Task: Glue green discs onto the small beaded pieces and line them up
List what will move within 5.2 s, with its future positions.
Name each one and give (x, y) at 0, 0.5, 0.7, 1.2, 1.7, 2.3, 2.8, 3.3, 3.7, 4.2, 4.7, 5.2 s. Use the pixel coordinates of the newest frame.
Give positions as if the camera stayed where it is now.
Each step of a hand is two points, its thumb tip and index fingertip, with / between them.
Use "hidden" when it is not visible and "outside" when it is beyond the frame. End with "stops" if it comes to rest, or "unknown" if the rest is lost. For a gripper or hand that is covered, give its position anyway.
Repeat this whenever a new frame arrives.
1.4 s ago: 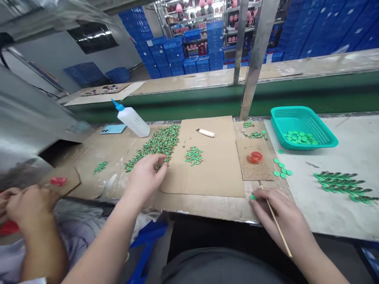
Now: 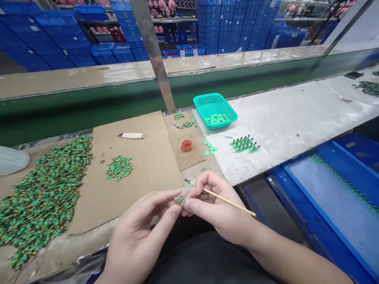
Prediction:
wooden glue applicator stick: (220, 197) (226, 201) (213, 183) (214, 164) (219, 160) (215, 163) (209, 165) (206, 165) (205, 167) (196, 174) (204, 155) (197, 154)
green and gold beaded piece: (182, 200) (188, 196) (182, 186) (187, 180) (190, 180) (193, 180) hidden hidden hidden hidden (193, 181) hidden
left hand: (179, 204)/(185, 200) (188, 191)/(185, 200) (185, 184)/(179, 188) (185, 181)/(185, 181) (185, 181)/(188, 182) (189, 185)/(193, 185) (191, 182)/(191, 184) (189, 184)/(189, 187) (189, 183)/(189, 186) (188, 183)/(190, 187) (190, 182)/(191, 186) (188, 184)/(190, 186)
right hand: (176, 213)/(198, 195) (205, 185)/(202, 181) (214, 173)/(206, 166) (206, 169)/(206, 174) (207, 168)/(209, 175) (205, 170)/(204, 175) (196, 175)/(194, 176) (188, 181)/(193, 179) (187, 181)/(192, 179) (191, 179)/(188, 183) (195, 167)/(196, 174) (190, 168)/(191, 178)

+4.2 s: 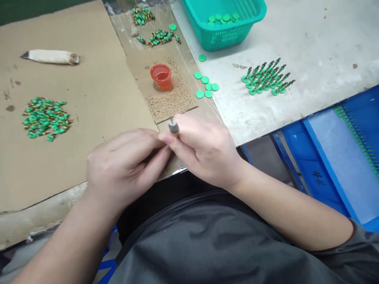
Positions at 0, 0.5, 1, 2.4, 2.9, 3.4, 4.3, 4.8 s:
wooden glue applicator stick: (174, 129) (187, 92) (172, 88) (214, 104) (201, 114) (190, 119) (206, 113) (212, 106)
green disc: hidden (176, 141) hidden (179, 144) (180, 146) (181, 146) (181, 148) (182, 143)
left hand: (164, 143)/(168, 149) (168, 142)/(170, 148) (165, 144)/(168, 147) (170, 146)/(174, 145) (174, 146)/(175, 148) stops
right hand: (160, 137)/(160, 144) (169, 114)/(175, 130) (157, 117)/(166, 135) (185, 130)/(193, 142) (166, 141)/(187, 147) (163, 142)/(177, 147) (159, 148)/(181, 149) (169, 136)/(192, 148)

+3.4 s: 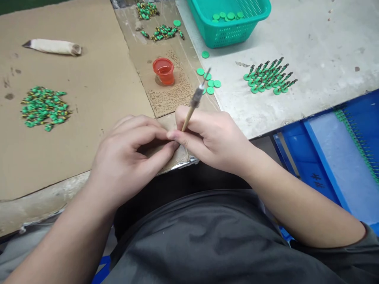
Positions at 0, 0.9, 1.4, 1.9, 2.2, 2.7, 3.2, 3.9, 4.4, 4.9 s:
wooden glue applicator stick: (191, 113) (206, 107) (213, 99) (215, 107) (214, 117) (195, 142) (252, 93) (242, 106) (243, 107) (273, 149)
green disc: (180, 142) (180, 144) (182, 139) (181, 141) (180, 143) (179, 142) (178, 140) (173, 158) (176, 175) (219, 119)
green and gold beaded piece: hidden hidden (177, 139) (176, 140) (176, 139) (176, 137) (176, 135) (163, 152) (169, 162) (223, 107)
left hand: (174, 140)/(172, 143) (173, 141)/(173, 144) (173, 142)/(172, 144) (172, 140)/(174, 143) (172, 141)/(171, 144) (171, 140)/(173, 145) (175, 143)/(176, 140) (163, 132)/(154, 165) unknown
right hand: (162, 135)/(176, 141) (158, 140)/(181, 144) (169, 128)/(191, 142) (171, 131)/(188, 147) (169, 134)/(188, 146) (164, 142)/(177, 152) (210, 101)/(221, 122) (209, 111)/(216, 132) (210, 112)/(215, 133) (252, 149)/(245, 164)

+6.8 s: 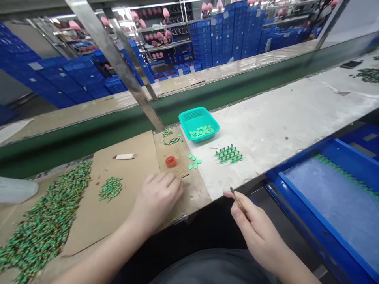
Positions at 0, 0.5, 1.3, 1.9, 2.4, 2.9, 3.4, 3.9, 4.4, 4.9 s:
wooden glue applicator stick: (240, 205) (204, 184) (197, 168) (173, 148) (171, 148) (178, 188) (178, 196) (176, 195) (164, 141) (166, 143)
left hand: (179, 178)/(176, 187) (173, 195)/(174, 196) (165, 199)/(170, 197) (169, 213)/(175, 203) unknown
right hand: (232, 203)/(221, 197) (205, 191)/(193, 168) (188, 165)/(185, 172) (162, 154)/(168, 162) (161, 154)/(168, 162) (170, 189)/(168, 193) (169, 194)/(169, 201) (169, 193)/(168, 199) (156, 151)/(164, 158) (157, 153)/(165, 159)

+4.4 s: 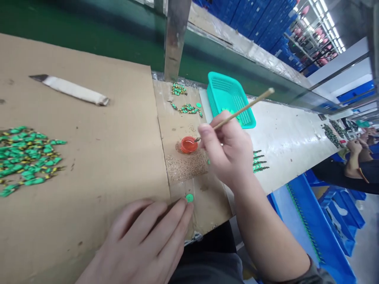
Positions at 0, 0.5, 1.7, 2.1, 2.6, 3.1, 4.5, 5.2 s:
wooden glue applicator stick: (232, 117) (219, 118) (255, 212) (252, 210) (254, 205) (249, 203) (245, 222) (226, 236)
green disc: (192, 198) (190, 198) (192, 195) (193, 196) (192, 196) (192, 196) (190, 203) (191, 208)
right hand: (201, 125)/(208, 144) (191, 126)/(201, 142) (203, 207)/(210, 222) (200, 205)/(207, 221) (206, 203)/(210, 218) (200, 204)/(208, 218) (218, 209)/(213, 215) (198, 225)/(200, 227)

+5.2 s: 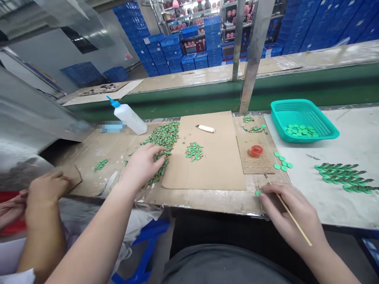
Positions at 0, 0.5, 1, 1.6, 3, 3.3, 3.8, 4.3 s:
wooden glue applicator stick: (287, 209) (293, 210) (301, 212) (312, 229) (291, 171) (292, 169) (297, 183) (306, 187)
green and gold beaded piece: hidden hidden (192, 158) (270, 194) (259, 185) (260, 184) (262, 186) (261, 188)
left hand: (164, 156)/(166, 154) (170, 154)/(166, 149) (195, 158)/(193, 157) (274, 192)/(260, 195) (256, 185)/(260, 186) (257, 186)/(261, 187) (258, 189)/(262, 189) (255, 191)/(261, 190)
right hand: (262, 195)/(263, 196) (269, 193)/(267, 196) (274, 192)/(271, 195) (275, 200)/(275, 202) (288, 180)/(289, 175) (285, 181)/(284, 180) (288, 187)/(287, 192) (286, 188)/(285, 193)

